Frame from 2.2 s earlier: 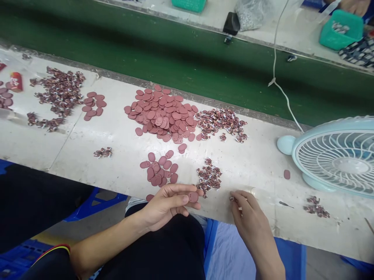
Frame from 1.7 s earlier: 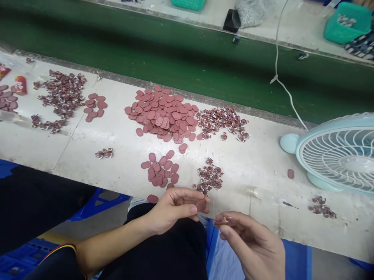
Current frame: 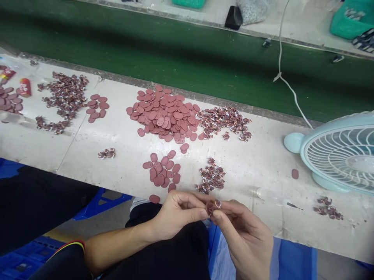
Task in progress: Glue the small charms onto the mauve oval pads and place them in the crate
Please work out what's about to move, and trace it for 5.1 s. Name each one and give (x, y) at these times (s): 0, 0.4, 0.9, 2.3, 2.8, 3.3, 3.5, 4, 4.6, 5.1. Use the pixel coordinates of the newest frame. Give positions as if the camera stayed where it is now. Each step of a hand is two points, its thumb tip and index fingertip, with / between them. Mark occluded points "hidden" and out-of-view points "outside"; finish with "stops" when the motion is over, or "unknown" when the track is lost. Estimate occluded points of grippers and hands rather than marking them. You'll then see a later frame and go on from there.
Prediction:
clear glue bottle with needle tip: (268, 197) (268, 197) (268, 197) (268, 197) (268, 197) (272, 240) (270, 240) (270, 244) (267, 245) (265, 198)
mauve oval pad: (210, 208) (213, 205) (295, 257) hidden hidden hidden hidden hidden hidden hidden
mauve oval pad: hidden hidden hidden hidden (203, 201) (213, 209) (213, 209) (212, 209) (211, 207) (196, 194)
left hand: (210, 215)/(208, 215) (210, 211)/(211, 210) (174, 156)/(174, 153) unknown
right hand: (215, 212)/(216, 205) (217, 208)/(219, 200) (299, 264)/(305, 266) (294, 229)/(299, 230) (289, 205)/(263, 192) (264, 234)/(260, 216) (254, 226)/(257, 214) (238, 230)/(239, 209) (256, 234)/(260, 221) (273, 206)/(273, 192)

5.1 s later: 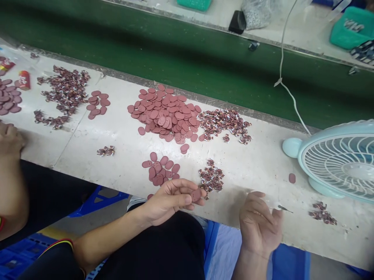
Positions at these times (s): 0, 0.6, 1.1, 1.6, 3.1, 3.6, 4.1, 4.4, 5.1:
mauve oval pad: (196, 195) (186, 190) (187, 189) (203, 211) (234, 224) hidden hidden hidden hidden
small metallic charm: hidden (207, 199) (210, 206) (214, 218) (240, 230) hidden hidden hidden hidden
mauve oval pad: (150, 197) (150, 197) (150, 197) (150, 197) (150, 197) (156, 198) (157, 201) (158, 203) (168, 203)
left hand: (194, 200)/(197, 188) (185, 192)/(188, 183) (185, 192)/(188, 184) (202, 223)/(203, 207) (167, 204)/(172, 194) (150, 204)/(159, 202) unknown
right hand: (271, 209)/(271, 196) (211, 202)/(209, 198) (211, 204)/(215, 212) (214, 225)/(215, 218) (248, 232)/(249, 227) (292, 266)/(288, 267) (263, 235)/(267, 236) (265, 236)/(269, 237) (309, 260)/(282, 254)

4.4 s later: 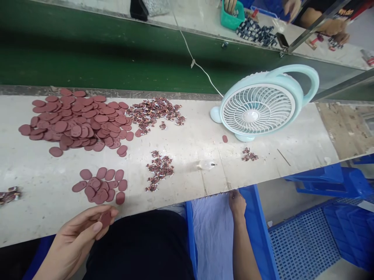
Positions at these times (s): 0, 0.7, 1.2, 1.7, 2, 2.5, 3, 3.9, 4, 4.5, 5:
clear glue bottle with needle tip: (205, 165) (205, 165) (208, 169) (182, 205) (177, 204) (181, 205) (202, 200) (206, 169) stops
mauve oval pad: (105, 219) (111, 213) (130, 210) (136, 206) (134, 206) (132, 207) (133, 206) (107, 202) (108, 205) (121, 207) (132, 207)
small metallic charm: hidden hidden hidden hidden hidden hidden hidden (151, 191) (154, 193) (152, 198) (142, 201)
left hand: (100, 213)/(107, 207) (107, 211)/(111, 205) (129, 213)/(136, 198) (136, 212)/(146, 195) (134, 212)/(145, 196) (132, 213)/(144, 196) (133, 211)/(144, 196) (108, 206)/(115, 192) (109, 206)/(117, 193) (124, 213)/(130, 197) (132, 216)/(129, 204)
right hand: (229, 191)/(232, 190) (243, 191)/(231, 197) (212, 163)/(197, 163) (162, 210)/(165, 193) (152, 207)/(161, 191) (162, 204)/(161, 192) (191, 204)/(183, 189) (149, 193)/(147, 191) (151, 194)/(149, 190) (153, 199)/(150, 197) (143, 204)/(141, 201)

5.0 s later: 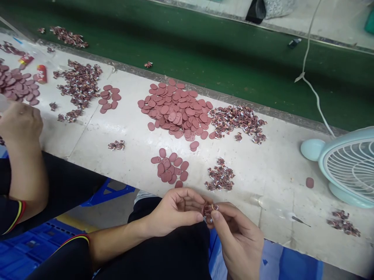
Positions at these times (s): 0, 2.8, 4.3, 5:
left hand: (206, 220)/(204, 207) (184, 182)/(190, 184) (164, 189)/(170, 184) (165, 182)/(169, 175)
right hand: (212, 213)/(212, 209) (280, 241)/(285, 243) (222, 76)/(227, 72) (216, 89)/(220, 83)

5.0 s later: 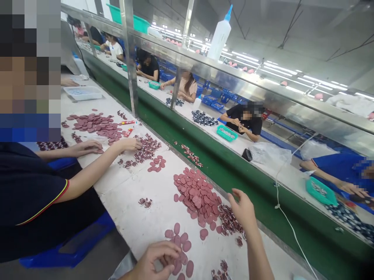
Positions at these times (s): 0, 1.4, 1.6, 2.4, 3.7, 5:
right hand: (227, 194)/(230, 191) (218, 183)/(221, 180) (227, 191)/(230, 188) (235, 217)/(239, 213) outside outside

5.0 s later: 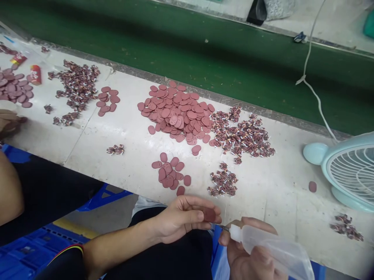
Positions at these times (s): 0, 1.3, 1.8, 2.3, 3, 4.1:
clear glue bottle with needle tip: (273, 251) hidden hidden (271, 260) (272, 212) (277, 214)
mauve oval pad: (209, 215) (214, 223) (214, 223) (214, 223) (205, 213) (201, 210)
left hand: (206, 216)/(213, 206) (213, 228)/(219, 214) (213, 228)/(218, 215) (213, 226)/(219, 214) (201, 215)/(208, 204) (200, 214)/(204, 202)

